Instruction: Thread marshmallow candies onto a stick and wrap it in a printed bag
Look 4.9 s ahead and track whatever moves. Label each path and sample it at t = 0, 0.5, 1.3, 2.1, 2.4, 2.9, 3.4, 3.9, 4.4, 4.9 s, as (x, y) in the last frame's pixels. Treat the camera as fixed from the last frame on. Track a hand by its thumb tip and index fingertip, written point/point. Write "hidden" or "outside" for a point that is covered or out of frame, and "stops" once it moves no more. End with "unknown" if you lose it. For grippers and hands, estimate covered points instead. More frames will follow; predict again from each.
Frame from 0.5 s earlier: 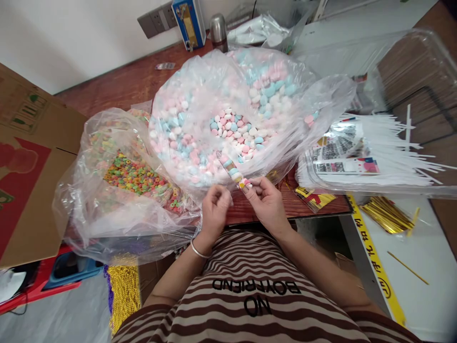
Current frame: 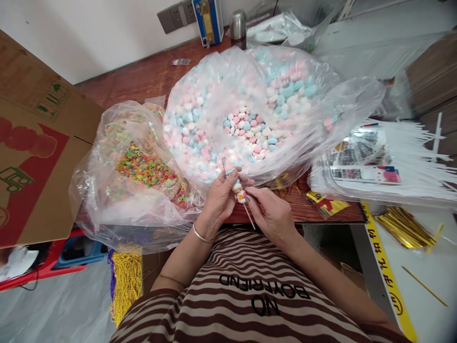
marshmallow skewer in printed wrapper: (238, 188) (246, 175) (234, 176) (228, 173) (245, 161) (243, 169) (244, 167) (243, 164) stops
left hand: (240, 170)/(239, 169) (253, 194)/(251, 174) (246, 179)/(242, 175) (233, 158)/(233, 164) (253, 178)/(234, 164) (245, 186)/(242, 171) (239, 181)/(243, 175) (240, 180)/(247, 174) (244, 176)/(244, 175) (239, 176)/(237, 179)
right hand: (249, 200)/(242, 194) (252, 191)/(247, 193) (246, 200)/(247, 210) (245, 202)/(244, 210) (255, 189)/(253, 198) (247, 189)/(248, 200) (241, 185)/(246, 198) (237, 188)/(251, 199) (247, 184)/(255, 195) (244, 186)/(245, 193)

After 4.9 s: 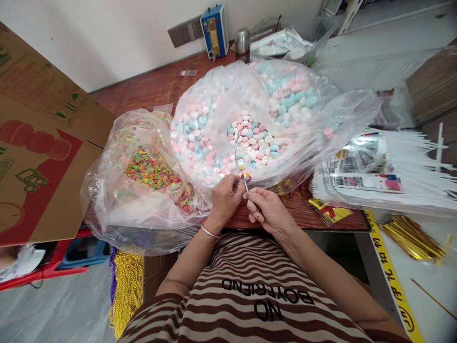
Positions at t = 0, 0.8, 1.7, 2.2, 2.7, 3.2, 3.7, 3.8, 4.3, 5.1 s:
marshmallow skewer in printed wrapper: (242, 171) (237, 177) (233, 182) (235, 182) (238, 183) (239, 183) (238, 183) (240, 183) (241, 180) (244, 181)
left hand: (241, 181)/(240, 184) (242, 188)/(240, 185) (228, 164)/(232, 164) (231, 162)/(230, 169) (234, 165)/(235, 172) (234, 164)/(235, 172) (233, 164)/(236, 171) (233, 164)/(236, 170) (233, 169)/(235, 170) (241, 167)/(241, 170)
right hand: (246, 191)/(247, 198) (244, 192)/(250, 200) (244, 193)/(245, 193) (247, 189)/(245, 193) (248, 188)/(246, 189) (249, 190)/(247, 186) (251, 194)/(253, 187) (252, 193)/(251, 184) (254, 187)/(253, 184) (260, 186)/(255, 185)

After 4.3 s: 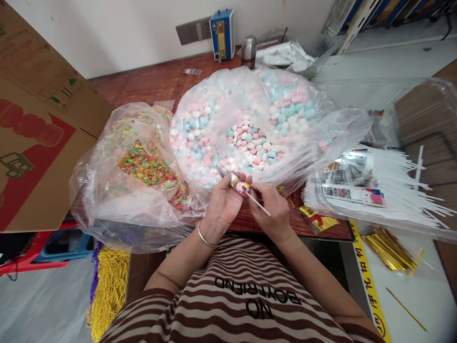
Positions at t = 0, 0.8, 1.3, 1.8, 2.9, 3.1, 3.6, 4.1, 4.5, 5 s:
marshmallow skewer in printed wrapper: (237, 183) (240, 184) (241, 184) (233, 172) (245, 168) (246, 165) (242, 169) (239, 165) (244, 166) (242, 174)
left hand: (230, 172)/(233, 173) (238, 170)/(238, 173) (247, 173)/(236, 170) (253, 181)/(243, 168) (253, 194)/(253, 200) (252, 190)/(257, 188) (251, 189)/(260, 197) (250, 189)/(262, 191) (249, 191)/(239, 176) (240, 186)/(245, 181)
right hand: (250, 191)/(248, 188) (255, 190)/(251, 189) (260, 189)/(259, 193) (254, 204)/(252, 202) (257, 201)/(254, 201) (255, 201)/(253, 200) (252, 203)/(246, 202) (253, 200)/(247, 199) (253, 201)/(250, 200) (250, 194)/(254, 204)

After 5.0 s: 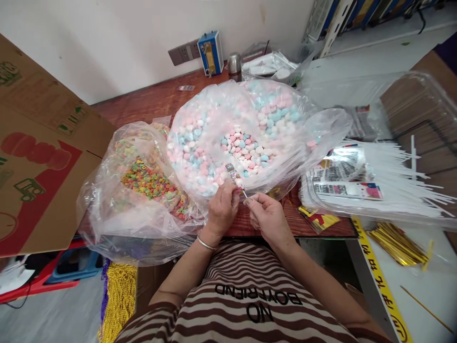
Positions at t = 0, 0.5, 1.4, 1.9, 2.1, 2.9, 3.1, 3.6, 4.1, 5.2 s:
marshmallow skewer in printed wrapper: (236, 180) (241, 171) (232, 181) (234, 175) (238, 177) (223, 190) (217, 193) (229, 204) (238, 203) (251, 207)
left hand: (236, 192)/(239, 187) (238, 190)/(239, 189) (247, 199)/(254, 192) (246, 192)/(247, 192) (247, 195)/(253, 201) (231, 208)/(229, 209) (227, 211)/(227, 212) (223, 211)/(225, 217) (220, 211)/(226, 209) (227, 212)/(238, 211)
right hand: (245, 199)/(251, 209) (248, 201)/(246, 204) (247, 196)/(248, 201) (246, 199)/(244, 201) (246, 202)/(246, 209) (279, 213)/(277, 216) (278, 211)/(276, 216) (272, 211)/(268, 213) (271, 210)/(269, 209) (277, 218)/(276, 220)

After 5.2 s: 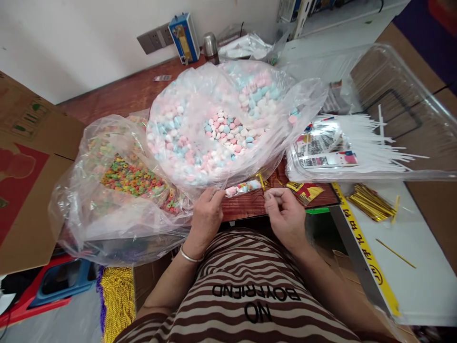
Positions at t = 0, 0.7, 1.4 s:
marshmallow skewer in printed wrapper: (240, 189) (253, 184) (246, 169)
gold twist tie: (263, 185) (237, 187) (236, 186)
left hand: (217, 197)/(228, 194) (233, 197)/(239, 192) (240, 187)/(238, 187)
right hand: (265, 194)/(264, 197) (242, 196)/(243, 203) (242, 189)/(242, 194)

